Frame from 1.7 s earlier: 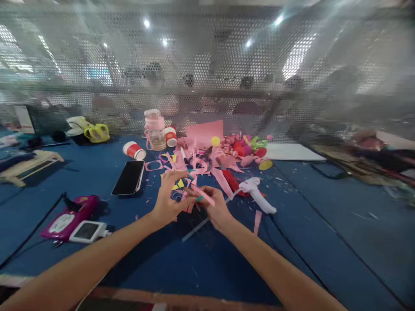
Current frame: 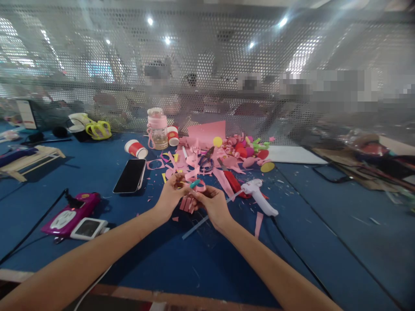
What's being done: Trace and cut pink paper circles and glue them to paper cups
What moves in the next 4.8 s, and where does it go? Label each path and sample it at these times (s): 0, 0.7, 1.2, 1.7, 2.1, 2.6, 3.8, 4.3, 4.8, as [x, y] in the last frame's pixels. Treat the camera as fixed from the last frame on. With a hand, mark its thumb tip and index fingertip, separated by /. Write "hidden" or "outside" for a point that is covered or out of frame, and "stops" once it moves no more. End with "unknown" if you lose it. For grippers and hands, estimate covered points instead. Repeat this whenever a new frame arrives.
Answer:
long pink paper strip: [200, 186] [195, 188] [199, 190] [195, 181] [185, 172] [199, 182] [205, 188] [211, 187] [200, 183]
teal disc with pink stick: [194, 184] [194, 183] [198, 186] [190, 180] [189, 180] hidden [195, 190] [197, 193] [195, 188]
left hand: [196, 187]/[188, 178] [195, 185]/[188, 190] [198, 189]/[193, 191] [191, 181]/[189, 183] [189, 181]/[185, 183] unknown
right hand: [191, 191]/[194, 194] [189, 193]/[186, 195] [188, 197]/[190, 196] [209, 179]/[200, 186] [219, 176]/[211, 180] [202, 184]/[202, 173] [202, 185]/[202, 177] [208, 178]/[208, 175] [222, 182]/[226, 173]

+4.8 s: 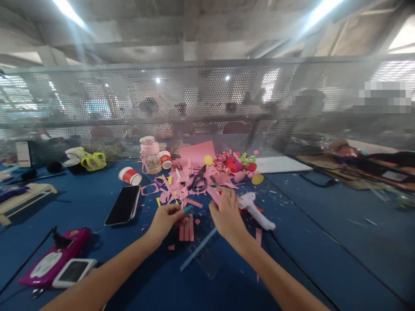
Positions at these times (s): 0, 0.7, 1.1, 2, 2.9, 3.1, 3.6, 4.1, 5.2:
white hot glue gun: [253, 208] [242, 185] [222, 182] hidden [220, 191] [235, 182] [238, 193] [243, 202] [243, 202]
long pink paper strip: [193, 203] [176, 197] [181, 198] [180, 201] [181, 200] [182, 200] [189, 201] [202, 213] [201, 210]
teal disc with pink stick: [187, 209] [186, 208] [186, 208] [186, 210] [185, 209] [186, 209] [187, 216] [185, 216] [189, 219]
left hand: [190, 211]/[187, 214] [185, 203]/[176, 199] [185, 206]/[174, 199] [186, 208]/[174, 195] [185, 208]/[174, 196] [185, 207]/[174, 196] [188, 213]/[179, 198] [187, 214]/[182, 199] [190, 217]/[183, 201]
right hand: [213, 199]/[216, 190] [241, 191]/[257, 184] [217, 188]/[214, 189] unknown

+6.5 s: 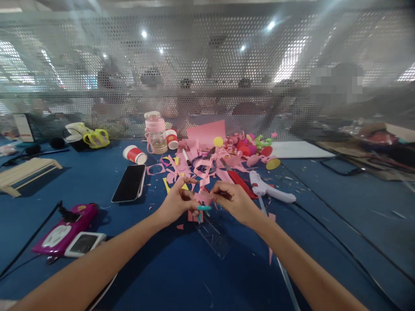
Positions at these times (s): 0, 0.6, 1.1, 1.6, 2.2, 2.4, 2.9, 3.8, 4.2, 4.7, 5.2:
teal disc with pink stick: [204, 208] [204, 208] [204, 208] [206, 210] [206, 211] [206, 212] [206, 212] [209, 217] [210, 221] [208, 213] [207, 208]
left hand: [204, 205]/[195, 184] [204, 206]/[195, 184] [205, 205]/[195, 184] [204, 208]/[196, 185] [205, 208]/[197, 186] [205, 209]/[197, 186] [206, 209]/[197, 186] [210, 213]/[201, 193] [212, 217]/[203, 198] [210, 212]/[199, 194] [206, 208]/[194, 190]
right hand: [207, 194]/[213, 201] [207, 196]/[212, 202] [206, 194]/[212, 201] [205, 197]/[212, 202] [203, 199]/[213, 203] [204, 197]/[213, 203] [203, 200]/[212, 195] [220, 182]/[215, 165] [215, 182]/[213, 175] [219, 178]/[218, 179] [215, 182]/[217, 173]

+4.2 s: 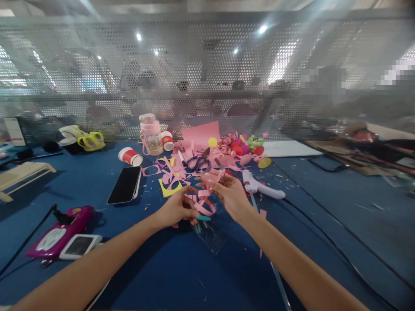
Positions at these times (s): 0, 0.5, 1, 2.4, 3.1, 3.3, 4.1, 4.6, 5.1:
long pink paper strip: [204, 195] [203, 191] [200, 188] [199, 187] [199, 186] [199, 186] [197, 183] stops
teal disc with pink stick: [204, 218] [202, 210] [200, 205] [200, 204] [200, 204] [200, 204] [197, 199] stops
left hand: [204, 214]/[197, 196] [203, 209]/[193, 192] [200, 205]/[189, 190] [199, 203]/[191, 191] [199, 202]/[189, 190] [199, 202]/[190, 190] [200, 198]/[189, 189] [197, 195]/[187, 186] [198, 197]/[188, 185]
right hand: [207, 180]/[206, 174] [210, 176]/[211, 177] [208, 180]/[210, 171] [207, 181]/[208, 172] [218, 169]/[213, 170] [223, 168]/[213, 169] [227, 166]/[214, 172] [224, 167]/[214, 172] [216, 173]/[210, 170]

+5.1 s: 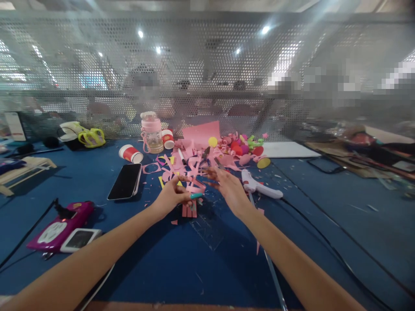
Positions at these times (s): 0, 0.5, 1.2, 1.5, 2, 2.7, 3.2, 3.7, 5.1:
long pink paper strip: [195, 182] [181, 174] [161, 163] [163, 167] [168, 169] [169, 168] [171, 165] [171, 166] hidden
teal disc with pink stick: [196, 195] [187, 183] [164, 167] hidden hidden hidden hidden hidden hidden
left hand: [197, 194]/[188, 182] [187, 184]/[177, 173] [164, 168]/[153, 167] [168, 172]/[159, 172] [175, 176]/[163, 174] [174, 174]/[163, 172] [174, 174]/[165, 171] [172, 173]/[163, 171] [156, 182]/[153, 168]
right hand: [216, 171]/[210, 169] [231, 163]/[227, 169] [198, 203]/[202, 208] [195, 213]/[202, 220] [190, 231]/[202, 226] [201, 159]/[196, 145] [195, 151]/[195, 143] [198, 152]/[194, 140] [263, 189]/[270, 182]

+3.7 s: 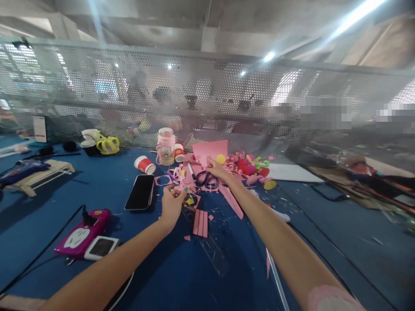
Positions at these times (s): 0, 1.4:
left hand: [185, 189]/[176, 186] [169, 196]/[167, 181]
right hand: [207, 169]/[203, 157] [269, 212]/[276, 205]

